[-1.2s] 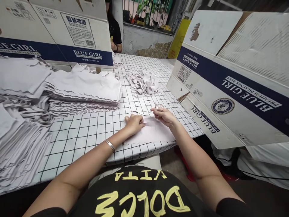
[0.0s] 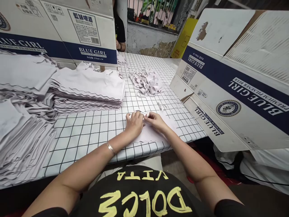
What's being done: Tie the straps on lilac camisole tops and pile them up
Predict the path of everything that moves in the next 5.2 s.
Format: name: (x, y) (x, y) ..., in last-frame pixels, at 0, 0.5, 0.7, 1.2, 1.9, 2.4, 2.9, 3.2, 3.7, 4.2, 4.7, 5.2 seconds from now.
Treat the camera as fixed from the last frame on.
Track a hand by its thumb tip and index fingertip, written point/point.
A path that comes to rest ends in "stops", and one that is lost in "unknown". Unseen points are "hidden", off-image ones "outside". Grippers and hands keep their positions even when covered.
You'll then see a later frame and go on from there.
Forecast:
lilac camisole top: (152, 130) (148, 133) (148, 133) (149, 133) (149, 134) (163, 138) (157, 138) (150, 137) (150, 135) stops
left hand: (144, 123)/(144, 119) (138, 159)/(142, 143) (139, 159)/(142, 142) (143, 130)/(141, 131) (168, 87)/(170, 88) (203, 101)/(200, 105) (212, 96)/(197, 107) (164, 117)/(168, 114) (163, 118)/(164, 115) (166, 109)/(165, 110) (157, 118)/(155, 118) (159, 129)/(157, 127)
right hand: (145, 119)/(146, 118) (136, 99)/(136, 99) (130, 107)/(134, 106) (158, 113)/(159, 115) (157, 138)/(155, 131) (174, 118)/(171, 111) (166, 111)/(164, 110) (168, 113)/(171, 113) (174, 128)/(171, 122) (176, 136)/(176, 137) (173, 128)/(171, 125) (162, 123)/(162, 120)

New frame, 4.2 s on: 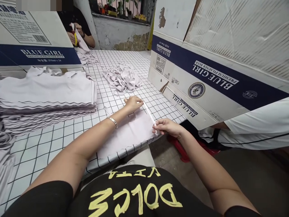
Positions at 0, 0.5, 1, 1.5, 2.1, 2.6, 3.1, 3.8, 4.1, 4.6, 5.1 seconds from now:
lilac camisole top: (128, 133) (130, 133) (130, 132) (130, 132) (133, 129) (130, 135) (86, 60) (56, 89) (58, 91) (48, 90) (48, 90)
lilac camisole top: hidden hidden hidden hidden hidden hidden hidden hidden hidden (127, 93) (139, 119)
left hand: (144, 103)/(143, 104) (136, 114)/(135, 114) (140, 124)/(138, 122) (140, 123)/(138, 125) (121, 127)/(117, 123) (99, 138)/(93, 138) outside (0, 94)/(13, 90) (23, 86)/(22, 80) (114, 113)/(115, 114) (129, 114)/(127, 113)
right hand: (155, 127)/(156, 128) (151, 120)/(150, 118) (140, 118)/(141, 115) (141, 120)/(142, 119) (149, 117)/(154, 116) (161, 118)/(163, 115) (131, 42)/(135, 42) (84, 92)/(89, 90) (105, 88)/(111, 89) (137, 96)/(138, 97) (153, 116)/(156, 117)

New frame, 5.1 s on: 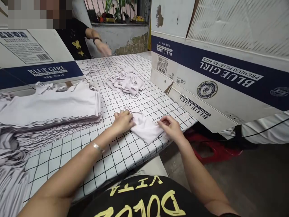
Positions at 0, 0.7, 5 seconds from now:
lilac camisole top: (145, 127) (147, 114) (142, 147)
left hand: (134, 122)/(132, 121) (136, 115)/(138, 114) (138, 156)/(132, 157)
right hand: (160, 123)/(163, 123) (149, 103)/(153, 106) (147, 146)/(147, 146)

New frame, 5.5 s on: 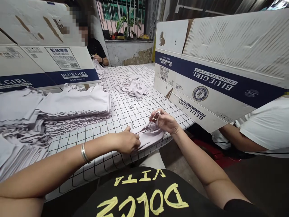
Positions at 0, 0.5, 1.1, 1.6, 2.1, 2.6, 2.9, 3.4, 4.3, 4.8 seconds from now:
lilac camisole top: (147, 136) (142, 141) (149, 112) (147, 134) (146, 140) (148, 132) (147, 106) (146, 98) (148, 79) (142, 99)
left hand: (136, 148)/(134, 152) (141, 136)/(140, 144) (125, 98)/(123, 102) (132, 137)/(130, 140) (130, 147)/(131, 151) (120, 130)/(125, 136) (116, 94)/(117, 95) (102, 65)/(104, 70) (109, 57)/(110, 62) unknown

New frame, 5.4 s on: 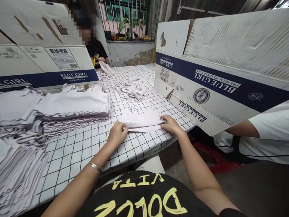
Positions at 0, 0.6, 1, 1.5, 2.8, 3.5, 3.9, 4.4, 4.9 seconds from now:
lilac camisole top: (142, 120) (143, 122) (145, 122) (145, 130) (134, 133) (139, 134) stops
left hand: (127, 128)/(125, 129) (124, 131)/(125, 129) (121, 132)/(123, 130) (127, 141)/(126, 140) (130, 117)/(133, 116) (136, 126)/(131, 126) (135, 129)/(132, 126) (138, 126)/(136, 127) (138, 125)/(135, 128)
right hand: (163, 125)/(161, 120) (163, 128)/(165, 126) (169, 124)/(170, 123) (167, 127)/(168, 125) (139, 125)/(136, 119) (138, 119)/(139, 118) (137, 118)/(139, 118) (138, 122)/(139, 121) (138, 124)/(138, 124)

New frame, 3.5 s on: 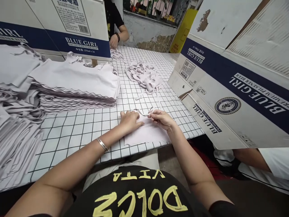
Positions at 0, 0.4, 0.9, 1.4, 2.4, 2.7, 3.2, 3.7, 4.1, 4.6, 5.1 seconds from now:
lilac camisole top: (147, 131) (146, 131) (147, 131) (147, 131) (144, 124) (142, 125) (140, 126) (144, 123) (144, 125) (147, 124) (145, 124)
left hand: (144, 121)/(139, 120) (142, 124)/(139, 120) (146, 121)/(144, 122) (146, 121)/(142, 124) (136, 147)/(140, 133) (119, 142)/(125, 138) (168, 151)/(174, 138) (161, 105)/(172, 115) (171, 113)/(176, 112) (155, 119)/(151, 117) (152, 120)/(148, 121)
right hand: (150, 115)/(150, 114) (148, 114)/(149, 113) (148, 117)/(149, 117) (147, 119)/(147, 119) (128, 96)/(131, 98) (154, 116)/(153, 115) (160, 93)/(163, 95) (166, 99)/(168, 98) (167, 130)/(164, 125) (172, 109)/(170, 109) (160, 110)/(160, 107)

